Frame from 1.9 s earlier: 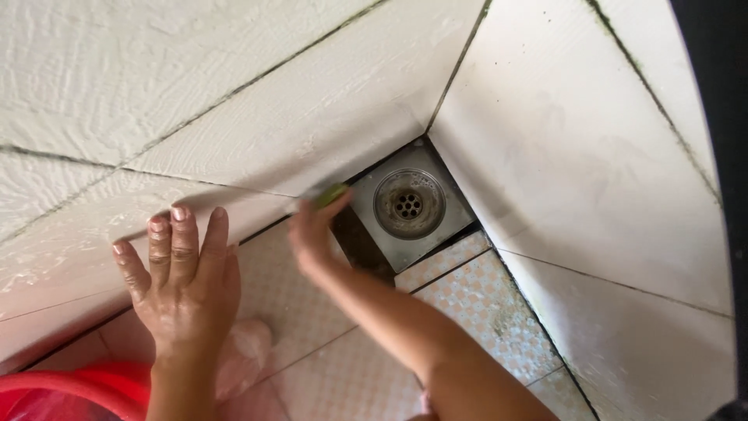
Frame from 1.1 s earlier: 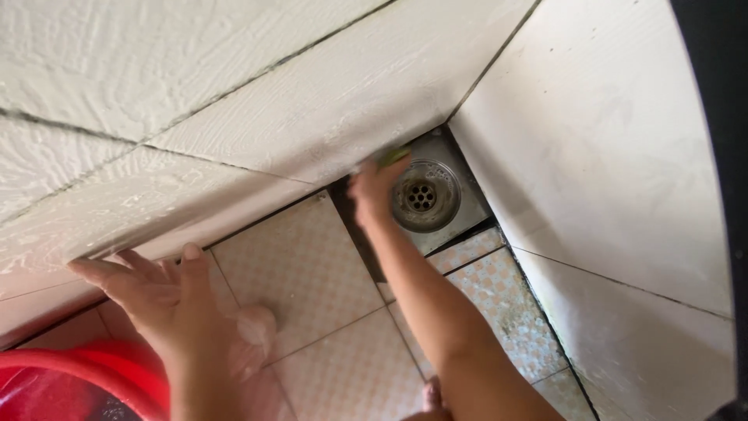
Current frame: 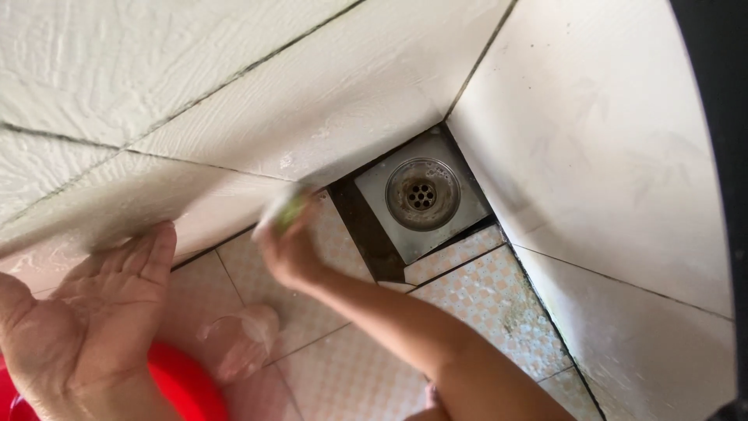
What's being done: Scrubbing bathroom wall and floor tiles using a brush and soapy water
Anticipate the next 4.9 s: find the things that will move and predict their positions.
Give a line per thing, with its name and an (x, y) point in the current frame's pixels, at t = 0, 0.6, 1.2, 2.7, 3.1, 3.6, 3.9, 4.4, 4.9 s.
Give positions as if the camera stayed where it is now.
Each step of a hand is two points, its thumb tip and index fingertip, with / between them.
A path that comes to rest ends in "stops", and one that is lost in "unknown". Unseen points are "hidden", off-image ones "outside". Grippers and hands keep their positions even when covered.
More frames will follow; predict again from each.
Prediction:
green scrub brush: (288, 210) (368, 158) (416, 142) (273, 145) (344, 129) (532, 29) outside outside (517, 38)
left hand: outside/(115, 242) (23, 267)/(96, 239) (37, 281)/(86, 247) (4, 292)/(42, 267) (23, 297)/(65, 251) (160, 310)/(129, 258) (196, 245)/(59, 200) (212, 246)/(104, 202) (216, 240)/(109, 193)
right hand: (287, 205)/(330, 169) (351, 156)/(408, 138) (428, 133)/(430, 135) (386, 73)/(440, 29) (323, 154)/(366, 89) (514, 95)/outside outside (575, 62)/outside (547, 49)/(560, 1)

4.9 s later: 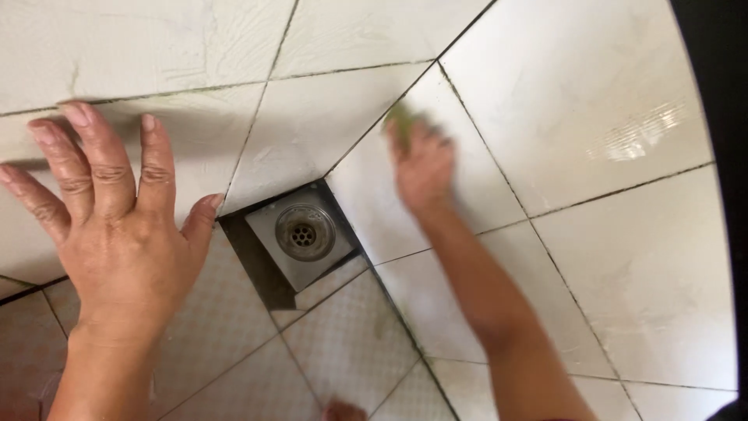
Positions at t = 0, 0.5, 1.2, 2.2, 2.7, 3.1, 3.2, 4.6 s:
green scrub brush: (403, 124) (377, 167) (415, 124) (437, 68) (493, 22) (378, 167) (404, 111) (225, 215)
left hand: (208, 205)/(148, 142) (213, 209)/(159, 129) unknown
right hand: (417, 131)/(421, 112) (390, 165)/(389, 146) (417, 143)/(414, 125) (468, 59)/(460, 15) (510, 44)/(502, 4) (389, 181)/(370, 157) (399, 153)/(385, 124) (222, 220)/(242, 198)

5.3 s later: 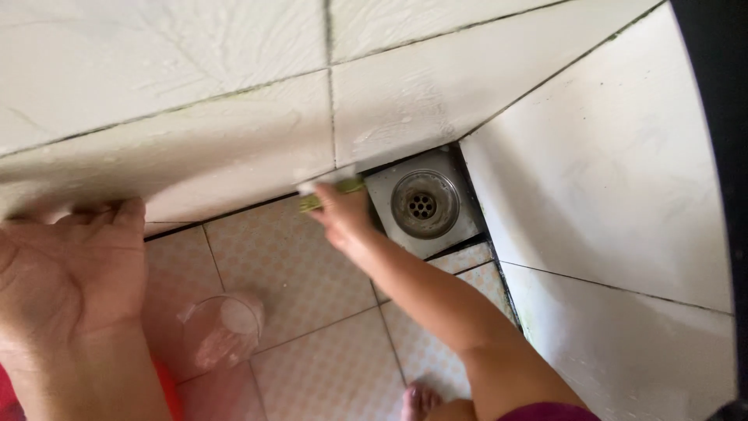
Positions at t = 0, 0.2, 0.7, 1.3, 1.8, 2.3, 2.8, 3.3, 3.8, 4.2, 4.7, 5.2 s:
green scrub brush: (332, 191) (388, 172) (401, 160) (368, 172) (381, 189) (374, 215) (377, 270) (383, 280) (336, 330) (341, 364) (371, 364) (435, 323)
clear plastic cup: (223, 331) (223, 331) (223, 331) (223, 331) (259, 324) (336, 338) (336, 338) (336, 338) (336, 338) (347, 335) (374, 323) (429, 314)
red plastic basin: (161, 395) (161, 395) (161, 395) (161, 395) (161, 395) (161, 395) outside outside outside outside outside outside
left hand: outside/(35, 181) outside/(34, 196) (2, 192)/(40, 189) (167, 248)/(108, 217) (262, 329)/(262, 283) (262, 369)/(266, 344) (189, 357)/(173, 361) (171, 357)/(160, 357) (120, 353)/(112, 358) (75, 354)/(68, 359) (46, 369)/(43, 376) (32, 365)/(30, 375)
right hand: (331, 176)/(339, 173) (366, 162)/(377, 155) (374, 153)/(392, 136) (349, 171)/(360, 150) (364, 190)/(372, 174) (360, 217)/(368, 200) (359, 273)/(370, 252) (367, 282)/(379, 258) (330, 361)/(334, 310) (349, 396)/(332, 340) (380, 399)/(381, 362) (439, 367)/(414, 309)

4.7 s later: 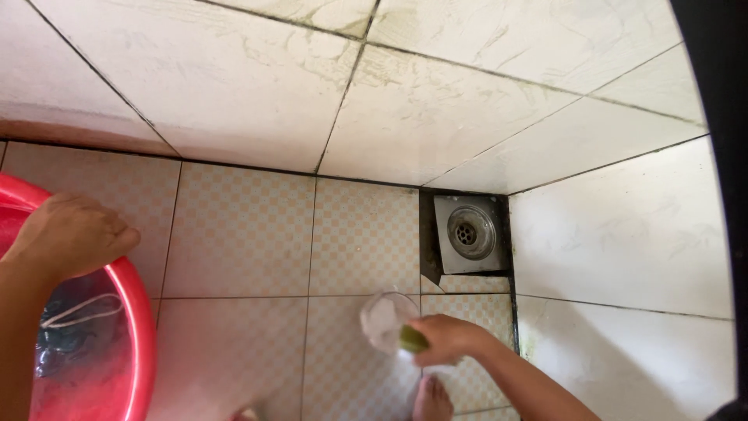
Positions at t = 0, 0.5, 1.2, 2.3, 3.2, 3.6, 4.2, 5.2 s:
green scrub brush: (411, 340) (483, 316) (384, 204) (360, 172) (345, 175) (344, 175) (337, 176) (375, 163)
clear plastic cup: (389, 322) (438, 328) stops
red plastic basin: (58, 316) (17, 321) (98, 241) stops
left hand: (129, 236)/(107, 242) (135, 224)/(114, 234) (360, 175)/(386, 162) (350, 169)/(340, 172) (357, 159)/(340, 162) (352, 163)/(334, 167) (332, 172)/(314, 180) (365, 155)/(355, 147)
right hand: (421, 366)/(414, 344) (481, 346)/(462, 306) (399, 177)/(394, 153) (434, 99)/(408, 53) (439, 100)/(410, 53) (438, 100)/(409, 56) (445, 101)/(419, 56) (426, 138)/(423, 117)

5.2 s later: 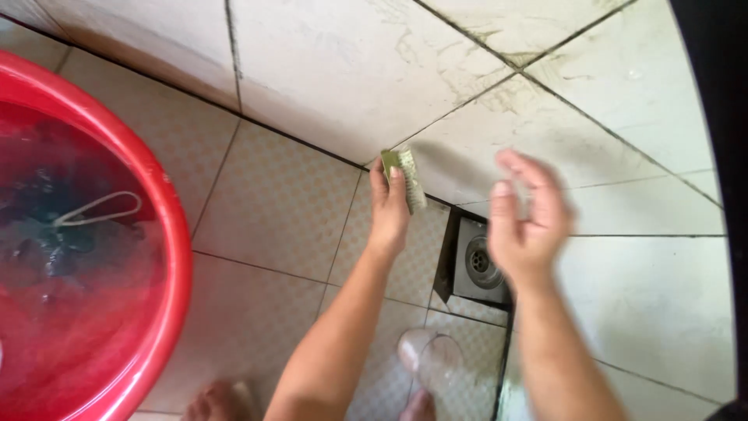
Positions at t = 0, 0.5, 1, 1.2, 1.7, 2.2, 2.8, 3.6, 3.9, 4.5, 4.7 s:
green scrub brush: (402, 179) (449, 188) (420, 217) (439, 181) (571, 59) (543, 81) (532, 85) (464, 23) (547, 92) (507, 99) (515, 93)
left hand: (397, 168)/(383, 155) (221, 79)/(244, 72) outside (369, 26)/(378, 13) (427, 55)/outside (408, 84)/(385, 2) (402, 91)/(372, 10) (398, 110)/(368, 23) (400, 110)/(361, 22) (392, 116)/(346, 24) (389, 112)/(348, 19)
right hand: (498, 178)/(501, 153) (446, 189)/(443, 170) (437, 201)/(423, 195) (446, 175)/(438, 164) (553, 87)/(622, 64) (548, 80)/(623, 64) (498, 106)/(501, 58) (473, 66)/(463, 31) (508, 100)/(523, 72) (491, 107)/(525, 90) (498, 113)/(496, 93)

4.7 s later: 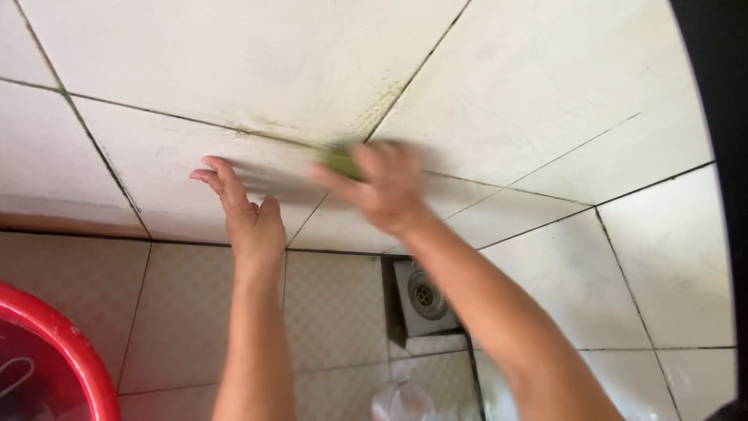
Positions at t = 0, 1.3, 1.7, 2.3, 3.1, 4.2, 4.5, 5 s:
green scrub brush: (345, 161) (395, 160) (405, 123) (362, 184) (348, 185) (318, 188) (446, 220) (442, 224)
left hand: (271, 198)/(209, 151) (281, 212)/(224, 167) (280, 211)/(225, 165) (277, 213)/(218, 171) (269, 225)/(230, 176) (281, 223)/(232, 177) (303, 217)/(239, 174) (321, 211)/(202, 184)
right hand: (341, 177)/(330, 166) (370, 171)/(353, 158) (369, 148)/(363, 130) (360, 175)/(335, 174) (310, 192)/(294, 186) (317, 200)/(293, 199) (405, 218)/(404, 216) (405, 224)/(406, 221)

